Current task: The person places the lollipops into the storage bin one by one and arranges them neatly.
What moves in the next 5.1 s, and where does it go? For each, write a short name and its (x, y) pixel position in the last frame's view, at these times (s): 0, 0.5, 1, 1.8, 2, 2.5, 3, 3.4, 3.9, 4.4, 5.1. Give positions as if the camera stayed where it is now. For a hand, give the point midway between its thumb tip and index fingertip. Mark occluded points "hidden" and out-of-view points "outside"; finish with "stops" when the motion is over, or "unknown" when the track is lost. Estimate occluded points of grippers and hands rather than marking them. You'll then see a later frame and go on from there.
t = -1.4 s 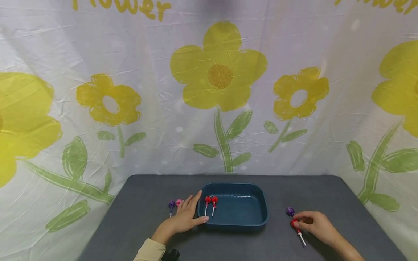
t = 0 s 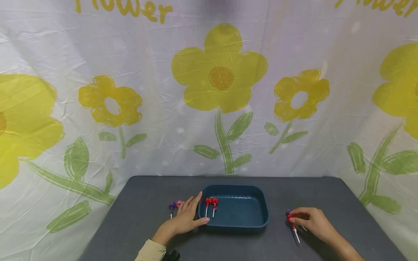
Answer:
red lollipop: (293, 225) (287, 217) (278, 212) (268, 206) (267, 204) (261, 204) (252, 202) (246, 202) (241, 202) (231, 202) (223, 203)
right hand: (284, 217) (278, 209) (270, 204) (261, 199) (260, 198) (253, 198) (246, 197) (240, 195) (234, 195) (225, 195) (218, 196)

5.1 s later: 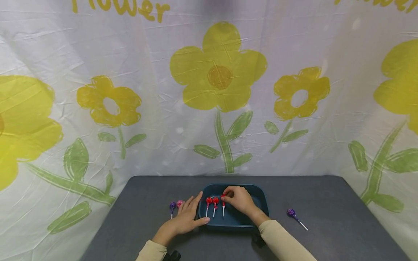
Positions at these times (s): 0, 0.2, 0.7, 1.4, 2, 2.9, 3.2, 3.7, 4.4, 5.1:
right hand: (218, 196) (218, 197) (217, 199) (216, 200) (218, 200) (238, 191) (255, 189) (278, 195) (284, 205) (285, 210)

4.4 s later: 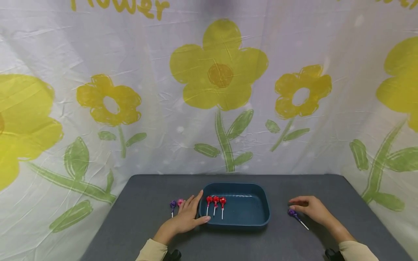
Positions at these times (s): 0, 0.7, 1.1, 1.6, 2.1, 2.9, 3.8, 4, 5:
purple lollipop: (296, 216) (295, 217) (294, 215) (291, 210) (285, 202) (271, 195) (252, 197) (248, 198) (234, 202)
right hand: (285, 204) (285, 209) (285, 208) (281, 202) (276, 194) (263, 187) (244, 189) (240, 190) (228, 195)

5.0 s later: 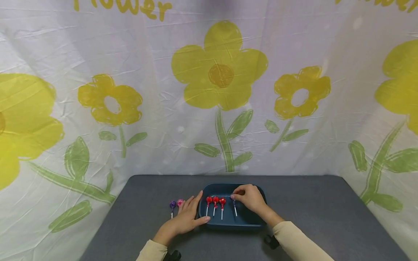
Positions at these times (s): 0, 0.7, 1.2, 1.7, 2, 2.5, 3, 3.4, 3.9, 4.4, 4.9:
right hand: (228, 195) (225, 195) (225, 197) (225, 197) (224, 197) (225, 197) (231, 191) (243, 187) (253, 191) (256, 194) (256, 198)

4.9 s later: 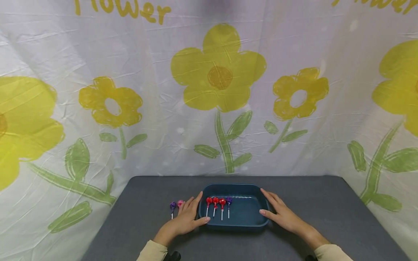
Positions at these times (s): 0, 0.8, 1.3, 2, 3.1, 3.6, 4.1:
left hand: (202, 204) (202, 204) (187, 193) (178, 197) (171, 203) stops

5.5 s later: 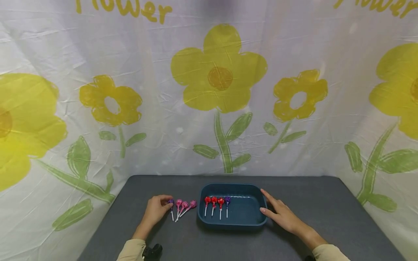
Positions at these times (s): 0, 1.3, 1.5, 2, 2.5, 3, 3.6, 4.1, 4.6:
purple lollipop: (171, 207) (185, 197) (187, 196) (195, 193) (203, 192) (212, 194) (219, 196) (227, 197) (230, 198)
left hand: (170, 200) (183, 191) (186, 190) (194, 187) (203, 186) (212, 188) (221, 190) (227, 191) (231, 193)

